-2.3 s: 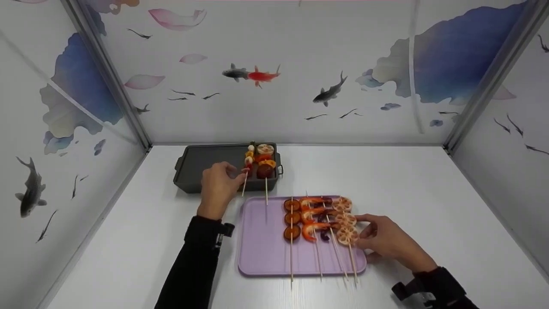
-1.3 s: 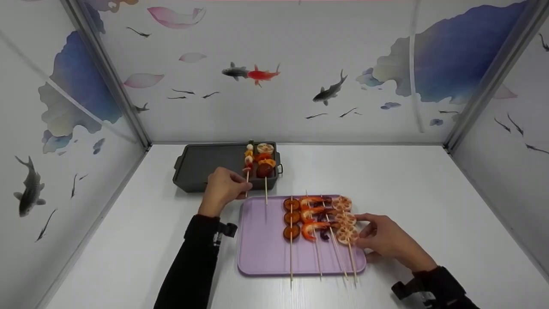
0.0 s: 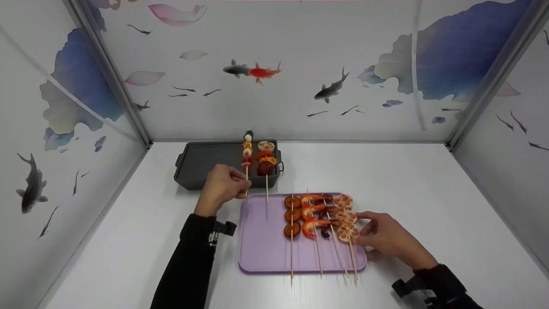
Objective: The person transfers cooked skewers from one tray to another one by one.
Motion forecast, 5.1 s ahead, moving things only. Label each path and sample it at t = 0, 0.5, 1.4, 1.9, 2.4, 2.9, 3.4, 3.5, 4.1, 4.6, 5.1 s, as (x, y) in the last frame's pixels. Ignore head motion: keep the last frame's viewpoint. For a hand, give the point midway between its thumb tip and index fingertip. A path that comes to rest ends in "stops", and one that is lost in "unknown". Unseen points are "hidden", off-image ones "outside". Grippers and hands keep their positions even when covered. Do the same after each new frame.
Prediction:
mixed vegetable skewer with white pieces: (247, 159) (252, 160) (261, 169) (262, 176) (273, 187) (280, 199) (278, 208) (278, 210) (275, 220) (276, 223) (276, 225)
left hand: (253, 183) (258, 185) (265, 197) (266, 205) (272, 217) (280, 229) (278, 238) (276, 239) (275, 250) (276, 253) (278, 255)

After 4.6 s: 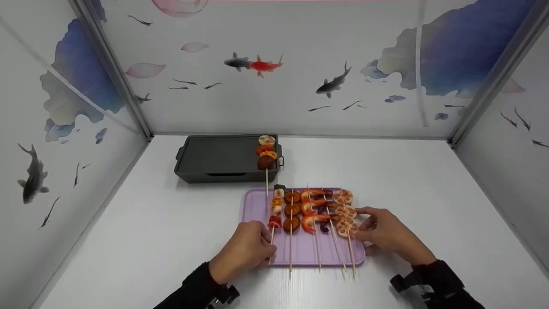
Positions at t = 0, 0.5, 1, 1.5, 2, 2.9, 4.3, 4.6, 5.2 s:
left hand: (275, 246) (277, 249) (278, 251) (280, 252) (283, 252) (285, 253) (281, 235) (281, 230) (283, 215)

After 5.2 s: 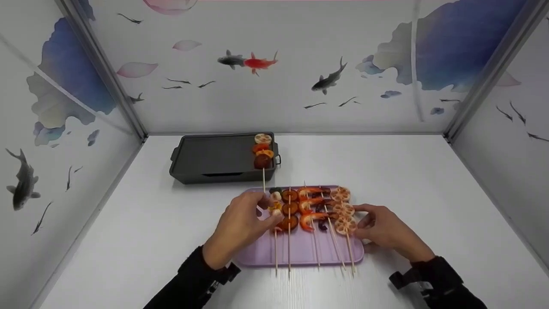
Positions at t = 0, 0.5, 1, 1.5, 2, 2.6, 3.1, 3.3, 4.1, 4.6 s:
left hand: (281, 215) (279, 202) (275, 189) (271, 183) (270, 178) (271, 175) (272, 174) (272, 174) (271, 178) (271, 180)

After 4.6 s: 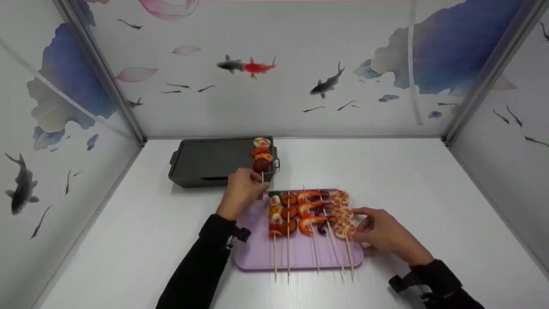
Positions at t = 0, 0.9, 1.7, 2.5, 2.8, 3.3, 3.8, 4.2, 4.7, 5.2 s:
lotus root, pepper and mushroom skewer: (262, 164) (261, 164) (261, 163) (261, 162) (260, 161) (259, 162) (256, 164) (255, 168) (252, 171) (252, 179)
left hand: (270, 184) (270, 185) (269, 184) (269, 184) (269, 185) (268, 186) (265, 188) (263, 192) (261, 197) (258, 207)

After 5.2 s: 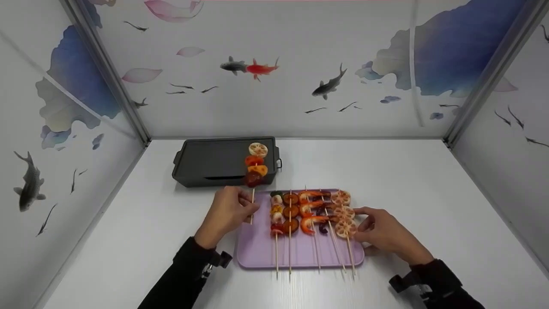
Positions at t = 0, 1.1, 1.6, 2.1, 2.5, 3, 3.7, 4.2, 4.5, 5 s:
lotus root, pepper and mushroom skewer: (254, 179) (255, 190) (253, 198) (253, 205) (254, 208) (251, 215) (254, 222) (256, 225) stops
left hand: (260, 206) (260, 220) (259, 228) (259, 236) (258, 240) (256, 246) (259, 253) (261, 256) stops

